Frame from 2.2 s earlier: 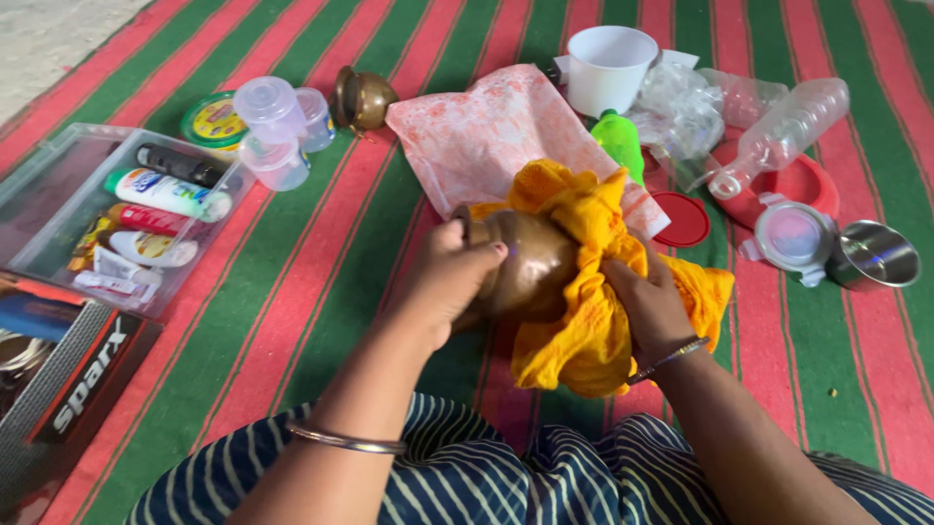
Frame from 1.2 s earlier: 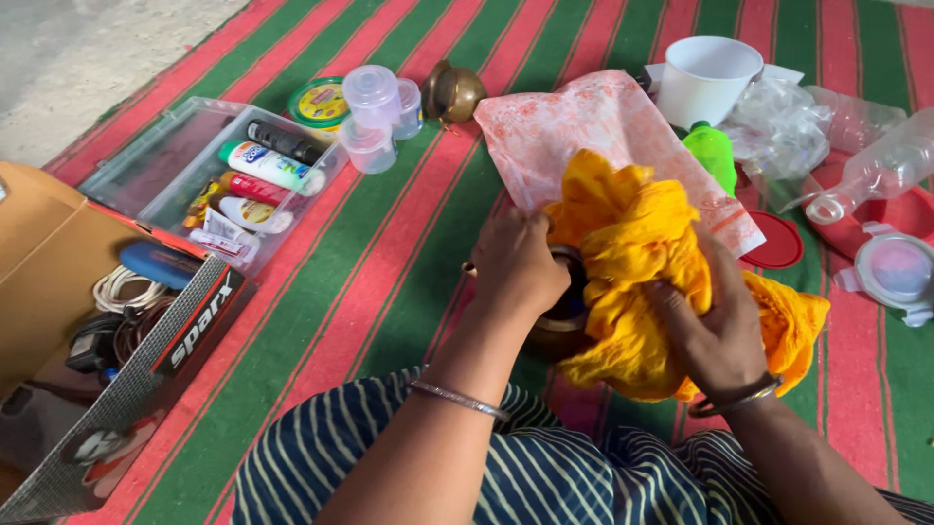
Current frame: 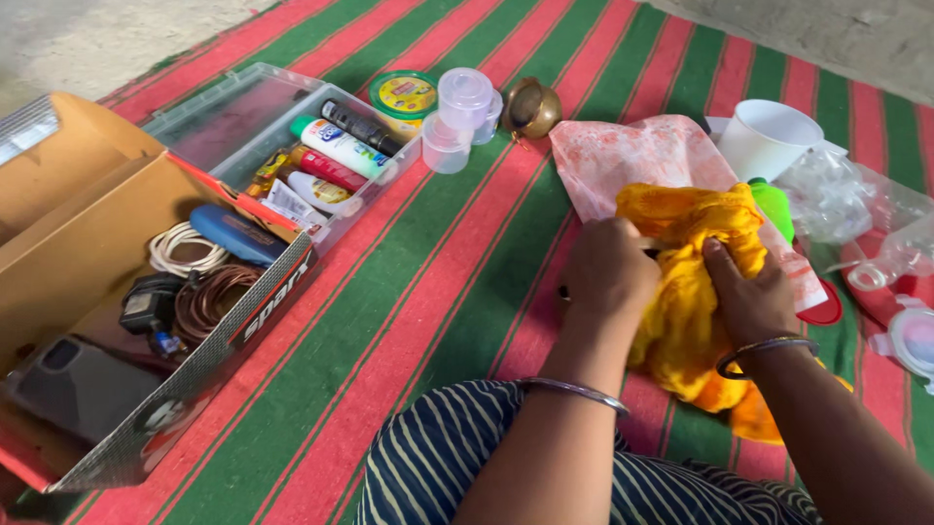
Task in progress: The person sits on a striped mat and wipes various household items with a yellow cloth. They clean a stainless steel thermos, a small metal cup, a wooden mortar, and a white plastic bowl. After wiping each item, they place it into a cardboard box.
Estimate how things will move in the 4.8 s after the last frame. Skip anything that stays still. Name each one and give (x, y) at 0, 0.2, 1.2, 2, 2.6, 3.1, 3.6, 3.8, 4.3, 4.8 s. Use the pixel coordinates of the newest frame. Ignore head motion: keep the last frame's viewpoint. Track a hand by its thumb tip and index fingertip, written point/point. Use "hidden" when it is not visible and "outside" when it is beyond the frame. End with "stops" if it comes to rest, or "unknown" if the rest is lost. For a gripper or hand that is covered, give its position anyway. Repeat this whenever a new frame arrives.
brown spouted pot: (606, 270) (580, 240) (683, 253) (688, 290) (849, 294) outside outside outside outside outside
yellow cloth: (693, 299) (682, 296) (733, 388) outside stops
left hand: (644, 243)/(635, 241) (624, 219)/(622, 207) (669, 231)/(671, 210) (676, 273)/(678, 247) (843, 268)/(850, 235) outside outside outside outside outside
right hand: (710, 246)/(710, 243) (680, 255)/(696, 236) (721, 389)/(733, 326) (720, 377)/(772, 294) (868, 363)/(899, 342) outside outside outside outside outside

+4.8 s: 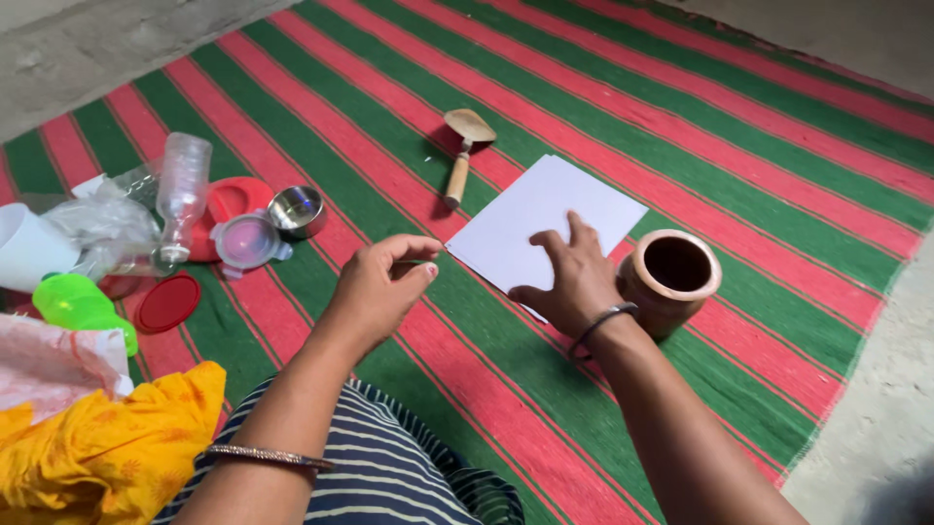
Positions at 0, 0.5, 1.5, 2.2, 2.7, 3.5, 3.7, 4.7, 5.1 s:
trowel with wooden handle: (464, 152) (464, 152) (485, 158) (121, 211) outside hidden hidden hidden outside
left hand: (433, 268)/(436, 249) (345, 245)/(348, 231) (318, 263)/(322, 251) (177, 278)/(209, 273) outside outside outside outside outside
right hand: (514, 297)/(532, 239) (429, 273)/(433, 220) (477, 200)/(483, 161) (217, 297)/(161, 227) outside unknown

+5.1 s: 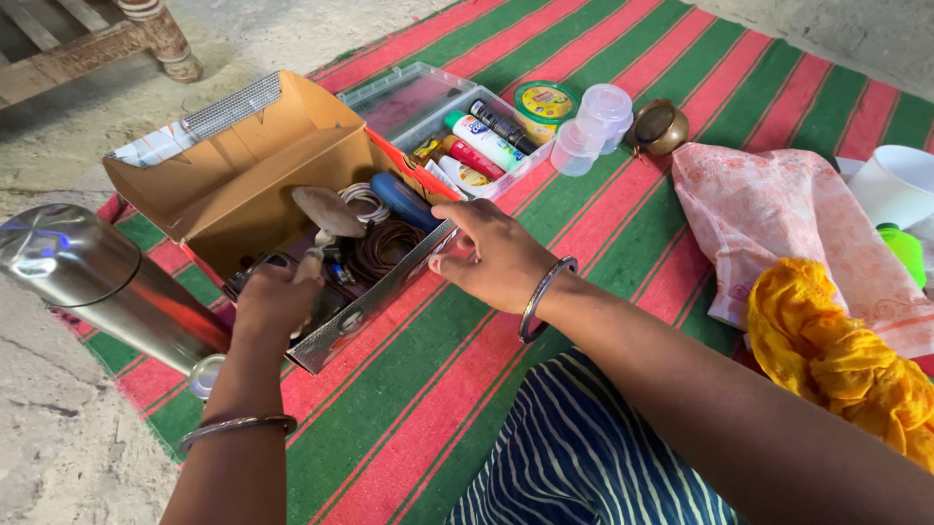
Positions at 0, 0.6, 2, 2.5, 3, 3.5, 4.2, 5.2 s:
trowel with wooden handle: (318, 246) (320, 245) (375, 243) (333, 246) (319, 244) (434, 96) (656, 65) outside
left hand: (318, 276)/(297, 283) (341, 285)/(284, 260) (645, 224)/(612, 173) (340, 274)/(307, 255) (316, 283)/(296, 270) (433, 165)/(417, 150) (611, 144)/(593, 92) outside
right hand: (436, 265)/(436, 209) (437, 267)/(440, 213) (731, 251)/(757, 178) (436, 273)/(436, 203) (392, 278)/(390, 217) (437, 182)/(447, 159) (575, 150)/(566, 147) outside

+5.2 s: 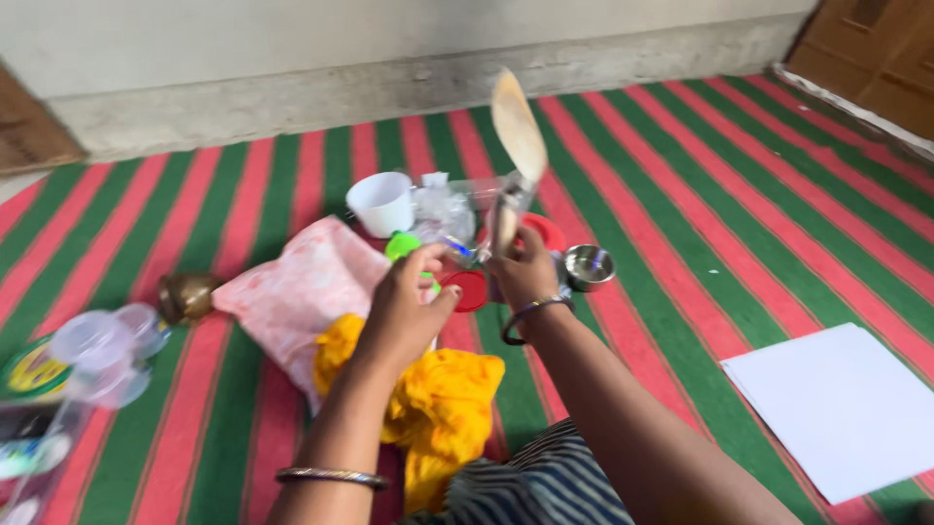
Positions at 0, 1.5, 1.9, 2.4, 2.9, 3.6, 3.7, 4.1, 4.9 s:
yellow cloth: (430, 408) (430, 408) (430, 408) (430, 408) (352, 374) (333, 388) (349, 399) (341, 407) (365, 442)
trowel with wooden handle: (514, 182) (688, 260) stops
small steel cup: (588, 267) (594, 262) (523, 261) (382, 321) (296, 378) (295, 371) (304, 372) (277, 383) (286, 360)
left hand: (453, 291)/(436, 249) (515, 263)/(507, 241) (479, 251)/(472, 234) (353, 297)/(364, 314) (275, 369)/(294, 358) (241, 342)/(267, 359) (252, 342)/(275, 355) (262, 331)/(305, 324) (301, 329)/(305, 321)
right hand: (489, 256)/(502, 228) (590, 290)/(590, 283) (531, 250)/(533, 259) (423, 327)/(430, 308) (357, 345)/(379, 305) (334, 300)/(309, 316) (354, 306)/(326, 324) (336, 347)/(331, 338) (315, 377)/(300, 345)

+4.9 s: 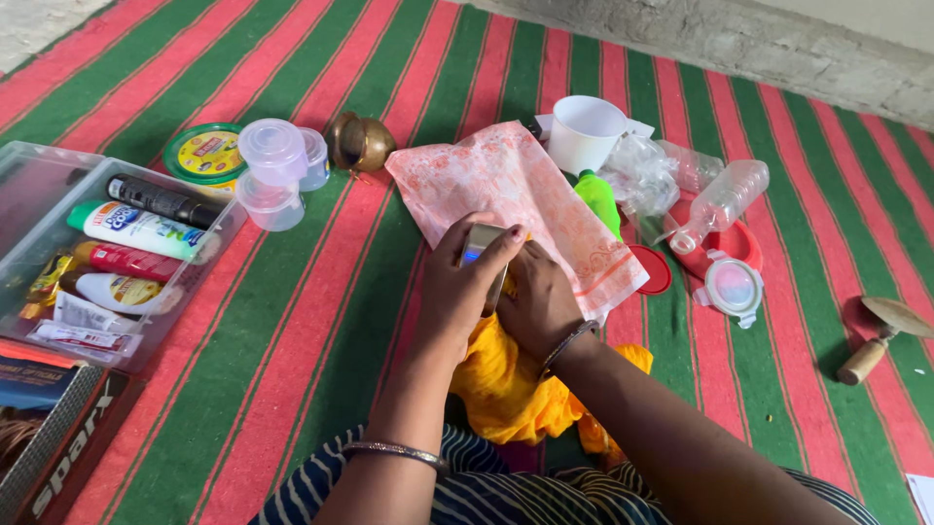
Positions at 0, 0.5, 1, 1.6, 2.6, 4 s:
yellow cloth: (525, 386) (592, 364) (505, 341) (512, 359) (537, 371) (537, 371)
small steel cup: (486, 262) (464, 248) (467, 277) (468, 289) (362, 294) outside
left hand: (516, 236)/(505, 226) (421, 205)/(457, 207) (477, 235)/(491, 229) (486, 229)/(463, 260) (339, 275)/(345, 257) outside
right hand: (488, 290)/(487, 249) (563, 306)/(571, 271) (473, 343)/(468, 305) (496, 341)/(489, 311) (409, 364)/(407, 257) outside

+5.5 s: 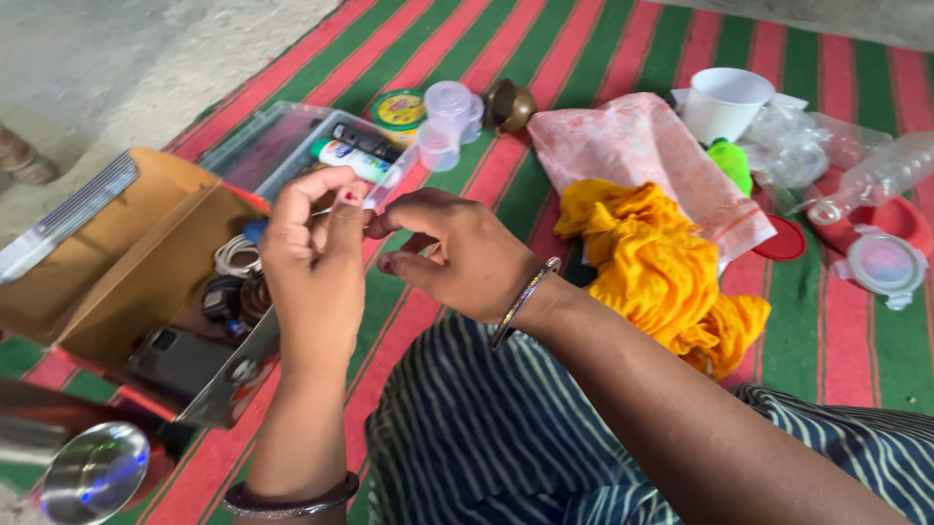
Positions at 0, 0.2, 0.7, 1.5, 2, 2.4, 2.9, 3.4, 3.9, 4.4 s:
yellow cloth: (652, 274) (652, 274) (652, 274) (652, 274) (652, 274) (652, 274) (652, 274) (652, 274) (692, 251) (721, 302)
white plastic bowl: (725, 105) (725, 105) (725, 105) (725, 105) (720, 89) (694, 88) (611, 132) (634, 185) (835, 191) (887, 189)
left hand: (355, 193)/(353, 177) (446, 170)/(445, 153) (619, 122)/(624, 101) (603, 119)/(600, 108) (607, 128)/(603, 117) (625, 118)/(607, 103) (572, 169)/(562, 145) (587, 204)/(564, 184) (661, 277)/(622, 188) (737, 326)/(745, 312)
right hand: (393, 272)/(372, 229) (469, 237)/(458, 202) (624, 180)/(623, 149) (676, 124)/(702, 62) (699, 125)/(703, 110) (704, 146)/(691, 136) (652, 181)/(640, 155) (640, 244)/(647, 230) (805, 248)/(821, 226) (834, 244)/(853, 226)

